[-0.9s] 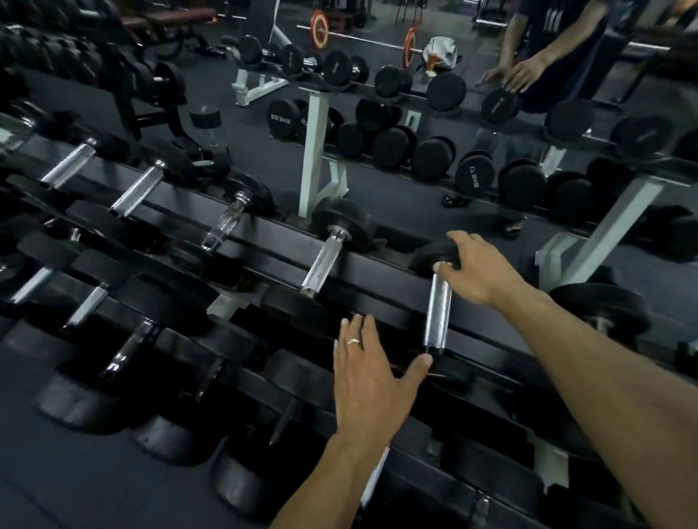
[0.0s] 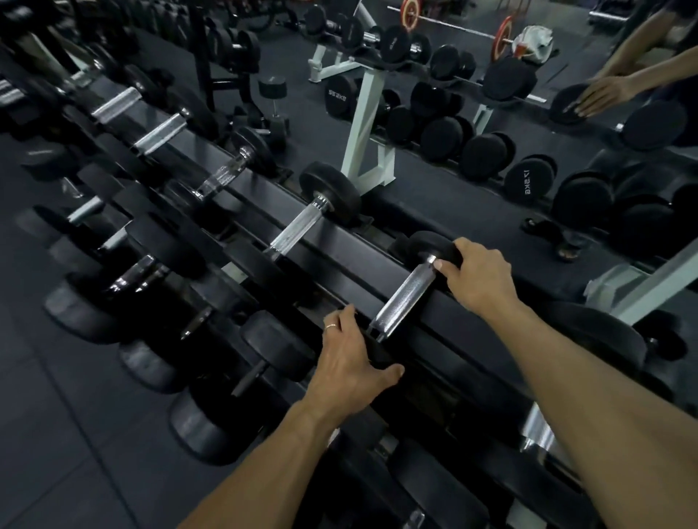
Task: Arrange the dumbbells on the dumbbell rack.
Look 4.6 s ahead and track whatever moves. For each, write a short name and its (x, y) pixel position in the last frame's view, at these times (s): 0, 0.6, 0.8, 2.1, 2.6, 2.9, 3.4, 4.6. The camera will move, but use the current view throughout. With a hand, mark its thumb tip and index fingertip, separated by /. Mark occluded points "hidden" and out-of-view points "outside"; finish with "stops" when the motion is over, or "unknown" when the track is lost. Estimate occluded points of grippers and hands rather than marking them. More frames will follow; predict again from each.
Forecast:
black dumbbell with chrome handle: (543, 414) (543, 414) (543, 414) (563, 409) stops
left hand: (405, 365)/(355, 299) (410, 367)/(349, 301) (431, 373)/(372, 309) (601, 520)/(481, 406) outside/(582, 440) outside outside outside
right hand: (438, 257)/(447, 260) (451, 292)/(471, 268) (481, 297)/(496, 271) (596, 355)/(601, 323) (695, 423)/outside outside outside outside

